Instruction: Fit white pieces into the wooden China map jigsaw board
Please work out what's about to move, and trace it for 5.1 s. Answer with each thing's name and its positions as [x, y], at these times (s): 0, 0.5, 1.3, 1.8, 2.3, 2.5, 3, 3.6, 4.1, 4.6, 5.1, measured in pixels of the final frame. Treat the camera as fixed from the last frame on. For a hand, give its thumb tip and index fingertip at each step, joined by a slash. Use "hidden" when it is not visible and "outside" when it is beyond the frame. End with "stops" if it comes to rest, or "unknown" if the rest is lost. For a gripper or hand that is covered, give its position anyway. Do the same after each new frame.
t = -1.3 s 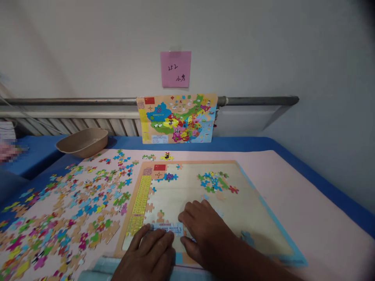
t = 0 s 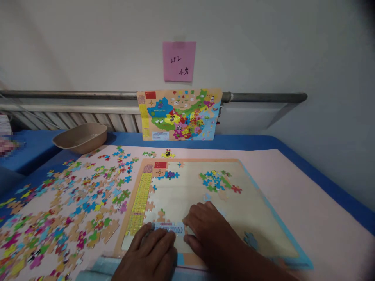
white and tan jigsaw piece: [188, 230] [188, 229] [188, 229] [188, 229] [188, 231] [188, 231] [188, 230] [186, 229] [187, 220] [189, 211] [189, 211]
right hand: [186, 238]/[187, 233] [185, 238]/[183, 228] [187, 236]/[186, 237] [183, 239]/[186, 229] [183, 241]/[184, 229] [184, 241]/[184, 231] [183, 242]/[184, 231] [182, 241]/[184, 228] [188, 223]/[187, 216] [196, 203]/[196, 204] [226, 207]/[223, 209]

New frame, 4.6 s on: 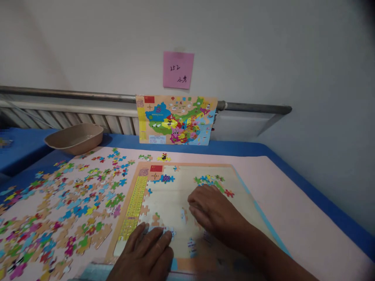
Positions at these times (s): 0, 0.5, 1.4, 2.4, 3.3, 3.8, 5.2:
left hand: [170, 258]/[170, 251] [166, 265]/[169, 251] [167, 262]/[172, 251] [164, 269]/[168, 251] [164, 267]/[169, 252] [165, 267]/[169, 252] [166, 264]/[171, 254]
right hand: [191, 207]/[191, 208] [219, 211]/[216, 213] [184, 239]/[182, 241] [214, 223]/[207, 218] [213, 221]/[211, 218] [228, 221]/[218, 212] [217, 246]/[210, 240]

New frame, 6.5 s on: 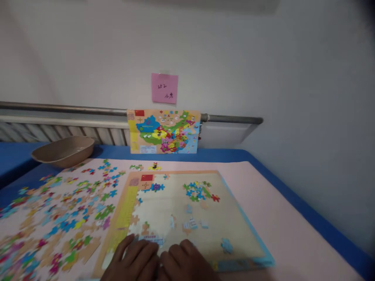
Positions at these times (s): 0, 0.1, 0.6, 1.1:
left hand: [155, 268]/[158, 258] [155, 267]/[157, 257] [148, 273]/[149, 252] [125, 242]/[129, 233]

